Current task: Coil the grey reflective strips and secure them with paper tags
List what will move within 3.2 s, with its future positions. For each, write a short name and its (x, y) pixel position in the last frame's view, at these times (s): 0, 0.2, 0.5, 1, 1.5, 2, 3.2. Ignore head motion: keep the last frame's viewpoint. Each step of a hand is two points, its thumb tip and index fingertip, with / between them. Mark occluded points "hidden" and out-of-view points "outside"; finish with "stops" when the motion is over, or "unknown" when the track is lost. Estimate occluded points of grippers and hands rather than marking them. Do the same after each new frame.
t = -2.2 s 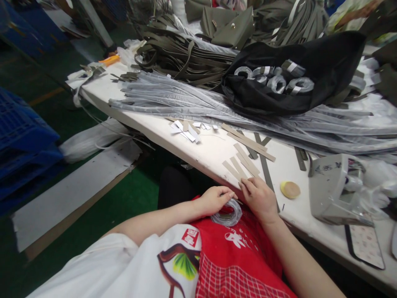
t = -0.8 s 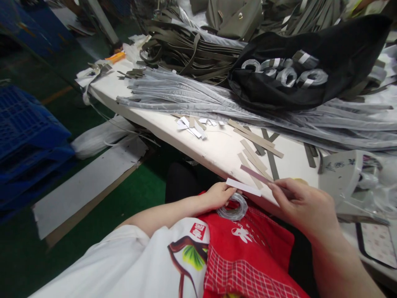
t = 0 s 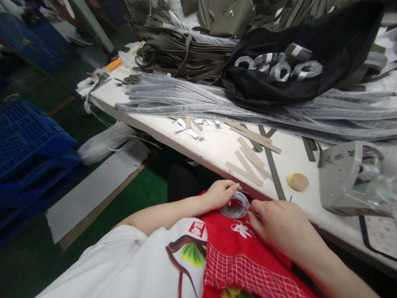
grey plastic-sleeved strip: (235, 205) (232, 208) (241, 216) (246, 215) (245, 214) (241, 201) (278, 214)
paper tag: (247, 193) (246, 199) (245, 207) (250, 207) (251, 203) (252, 202) (280, 218)
left hand: (241, 186)/(242, 191) (240, 189)/(242, 195) (246, 201)/(247, 207) (249, 207)/(251, 209) (251, 204)/(245, 199) (257, 213)/(253, 203) (286, 218)/(272, 211)
right hand: (250, 211)/(257, 219) (242, 202)/(245, 205) (248, 197)/(250, 202) (247, 195)/(244, 202) (251, 200)/(251, 209) (256, 215)/(248, 198) (372, 225)/(362, 231)

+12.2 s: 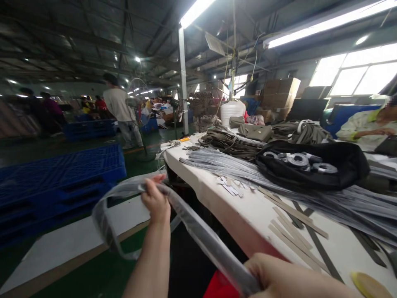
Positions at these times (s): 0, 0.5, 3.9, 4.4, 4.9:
grey plastic-sleeved strip: (174, 200) (220, 255) (245, 250) (235, 237) (228, 219)
left hand: (150, 179)/(164, 178) (219, 252)/(229, 271) unknown
right hand: outside (224, 215)/(219, 222) (242, 251)/(237, 236) (254, 241)/(251, 241) (244, 268)/(240, 283)

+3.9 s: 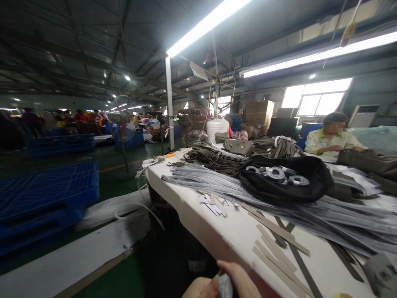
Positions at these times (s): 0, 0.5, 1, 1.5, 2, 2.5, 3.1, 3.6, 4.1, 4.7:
grey plastic-sleeved strip: (225, 286) (213, 271) (204, 249) outside outside outside outside outside outside outside
paper tag: hidden hidden hidden hidden hidden (274, 248) (284, 244) hidden hidden outside
right hand: (222, 287)/(218, 268) (233, 273)/(232, 273) outside outside outside (287, 271)/(287, 270) (289, 259)/(286, 260) outside outside outside

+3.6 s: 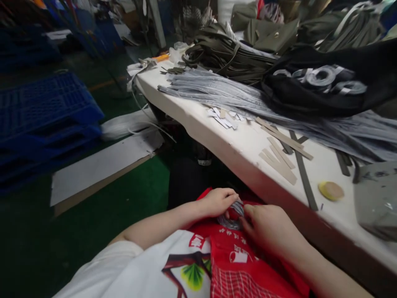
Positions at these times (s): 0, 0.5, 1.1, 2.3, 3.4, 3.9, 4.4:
grey plastic-sleeved strip: (232, 215) (232, 215) (238, 217) (243, 216) hidden (272, 209) (260, 198)
paper tag: hidden hidden (246, 206) (248, 201) hidden (270, 216) (263, 205)
left hand: (238, 196)/(239, 203) (237, 197)/(239, 203) (247, 209)/(243, 214) (248, 207)/(242, 200) unknown
right hand: (243, 215)/(246, 219) (243, 208)/(245, 211) (243, 195)/(241, 205) (246, 203)/(248, 210) outside outside/(396, 251) (269, 214)/(270, 227)

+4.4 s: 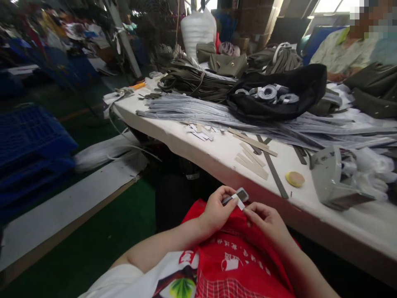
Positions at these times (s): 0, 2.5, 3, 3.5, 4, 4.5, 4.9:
grey plastic-sleeved strip: hidden (159, 151) (200, 187) (199, 198) (211, 200) (208, 199) (206, 198)
left hand: (241, 200)/(235, 196) (125, 130)/(149, 134) (195, 175)/(210, 192) (196, 206)/(200, 218) (203, 211)/(207, 223) (201, 210)/(202, 219) (200, 209)/(199, 206)
right hand: (244, 209)/(249, 222) (240, 171)/(244, 172) (194, 161)/(191, 165) (206, 180)/(200, 182) (222, 185)/(215, 183) (212, 191)/(210, 187) (202, 198)/(206, 197)

